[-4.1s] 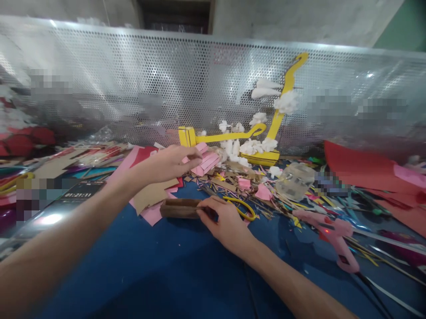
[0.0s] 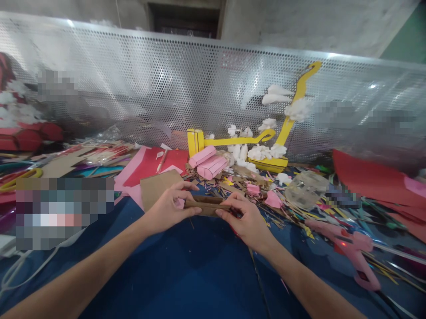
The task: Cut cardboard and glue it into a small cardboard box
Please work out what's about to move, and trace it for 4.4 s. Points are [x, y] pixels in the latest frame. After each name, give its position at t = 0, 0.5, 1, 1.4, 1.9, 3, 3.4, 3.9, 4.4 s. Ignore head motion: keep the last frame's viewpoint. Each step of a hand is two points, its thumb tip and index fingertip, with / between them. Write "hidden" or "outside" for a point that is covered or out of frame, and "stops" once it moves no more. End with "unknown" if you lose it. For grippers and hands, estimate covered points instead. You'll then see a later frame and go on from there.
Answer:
left hand: [202, 209]/[196, 212] [205, 213]/[203, 215] [208, 215]/[205, 217] [203, 208]/[204, 209] [206, 212]/[206, 216] [204, 209]/[205, 211] [207, 211]/[208, 216] [202, 209]/[200, 213] [205, 212]/[205, 215]

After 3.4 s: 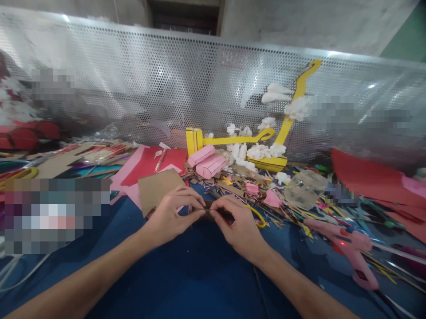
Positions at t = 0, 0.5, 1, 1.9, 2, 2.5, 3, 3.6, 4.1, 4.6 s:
small brown cardboard box: [208, 208] [206, 208] [208, 211] [206, 208] [206, 207] [208, 209] [207, 207] [206, 205] [206, 206] [209, 198]
left hand: [205, 210]/[206, 216] [201, 208]/[199, 213] [204, 212]/[203, 215] [199, 207]/[201, 208] [199, 206]/[201, 207] [205, 217]/[208, 216] [203, 213]/[205, 215] [203, 211]/[204, 210] [202, 211]/[206, 211] [169, 171]/[165, 184]
right hand: [214, 211]/[213, 215] [215, 208]/[213, 211] [215, 209]/[214, 214] [214, 210]/[212, 212] [213, 210]/[212, 212] [211, 215]/[213, 221] [211, 214]/[211, 216] [212, 212]/[214, 218] [212, 212]/[210, 215] [221, 202]/[221, 202]

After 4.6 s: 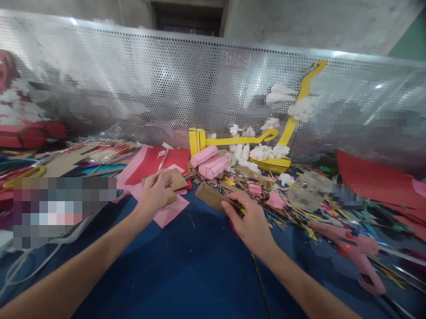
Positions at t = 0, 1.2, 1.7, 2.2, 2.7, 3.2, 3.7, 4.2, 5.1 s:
small brown cardboard box: [212, 198] [207, 199] [214, 208] [212, 204] [213, 204] [215, 212] [214, 215] [212, 221] [213, 223]
left hand: [172, 171]/[169, 184] [206, 208]/[205, 191] [214, 224]/[211, 195] [211, 215]/[209, 189] [209, 214]/[208, 188] [213, 219]/[211, 191] [213, 214]/[210, 191] [214, 216]/[210, 194] [214, 222]/[211, 196]
right hand: [225, 202]/[224, 202] [217, 211]/[218, 211] [226, 210]/[225, 216] [220, 209]/[220, 210] [219, 209]/[217, 208] [220, 209]/[219, 217] [216, 215]/[212, 212] [222, 207]/[212, 214] [219, 207]/[209, 211]

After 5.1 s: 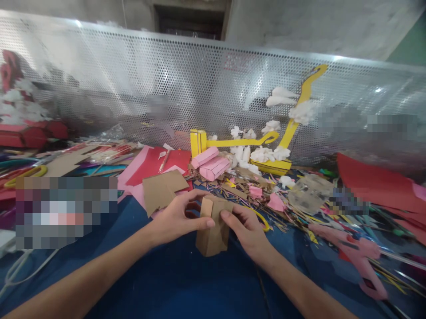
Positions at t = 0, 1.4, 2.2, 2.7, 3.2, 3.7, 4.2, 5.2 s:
small brown cardboard box: [214, 225] [212, 218] [206, 215] [207, 217] [239, 191] [223, 192] [201, 182] [197, 181]
left hand: [216, 224]/[212, 198] [209, 204]/[207, 216] [209, 202]/[204, 213] [210, 215]/[204, 219] [199, 192]/[200, 203] [214, 208]/[209, 190] [198, 193]/[192, 175] [195, 189]/[187, 174]
right hand: [221, 209]/[210, 213] [225, 202]/[216, 198] [209, 225]/[205, 201] [209, 225]/[206, 202] [236, 196]/[236, 184] [227, 202]/[220, 192] [242, 196]/[238, 196] [248, 185]/[247, 181]

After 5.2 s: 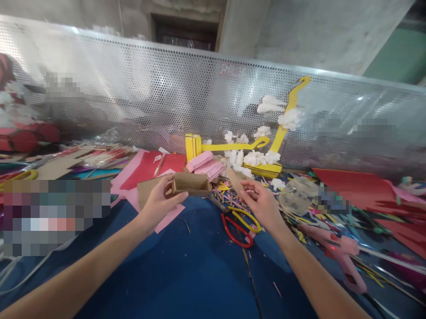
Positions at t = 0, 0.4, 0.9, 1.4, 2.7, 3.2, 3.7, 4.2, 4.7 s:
small brown cardboard box: [192, 184] [195, 191] [202, 207] [202, 207] [197, 216] stops
flat brown cardboard sheet: [150, 191] [150, 191] [160, 187] [160, 188] [160, 155] [175, 151] [209, 179] [171, 158] [169, 159]
scissors with red and yellow handles: [235, 220] [235, 220] [235, 220] [235, 220] [235, 220] [235, 220] [235, 220] [231, 216] [242, 189]
left hand: [189, 193]/[182, 177] [194, 204]/[190, 188] [176, 192]/[171, 187] [173, 201]/[166, 194] [152, 170]/[141, 167] [162, 169]/[164, 157] [188, 199]/[184, 169] [167, 171]/[159, 162] [168, 173]/[161, 164]
right hand: [240, 188]/[240, 184] [247, 190]/[246, 183] [232, 198]/[228, 194] [221, 207]/[217, 196] [211, 230]/[208, 232] [212, 223]/[207, 217] [223, 200]/[218, 201] [233, 221]/[233, 215] [242, 195]/[250, 190]

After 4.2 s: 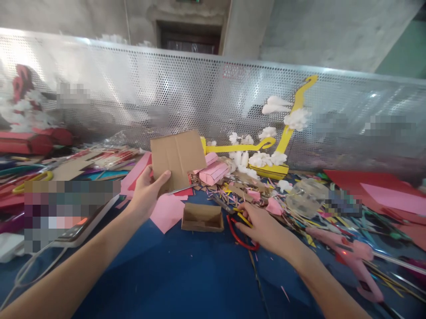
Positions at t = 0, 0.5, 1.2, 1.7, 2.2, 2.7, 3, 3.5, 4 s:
flat brown cardboard sheet: [178, 160] [176, 162] [182, 163] [194, 174] [195, 174] [195, 177] [197, 176] [190, 179] [195, 184]
scissors with red and yellow handles: [237, 218] [248, 190] [234, 210] [233, 208] [232, 206] [232, 208] [231, 211] [228, 213] [232, 215]
left hand: [173, 172]/[165, 164] [175, 175]/[167, 166] [180, 177]/[174, 170] [190, 186]/[189, 183] [191, 187]/[190, 182] [193, 190]/[192, 184] [193, 191]/[192, 184] [189, 184]/[187, 183] [193, 189]/[191, 184]
right hand: [239, 223]/[239, 217] [248, 197]/[256, 192] [230, 213]/[228, 213] [226, 208]/[228, 209] [225, 208]/[228, 211] [222, 211]/[226, 219] [220, 215]/[225, 222] [220, 230]/[225, 229] [227, 221]/[220, 224]

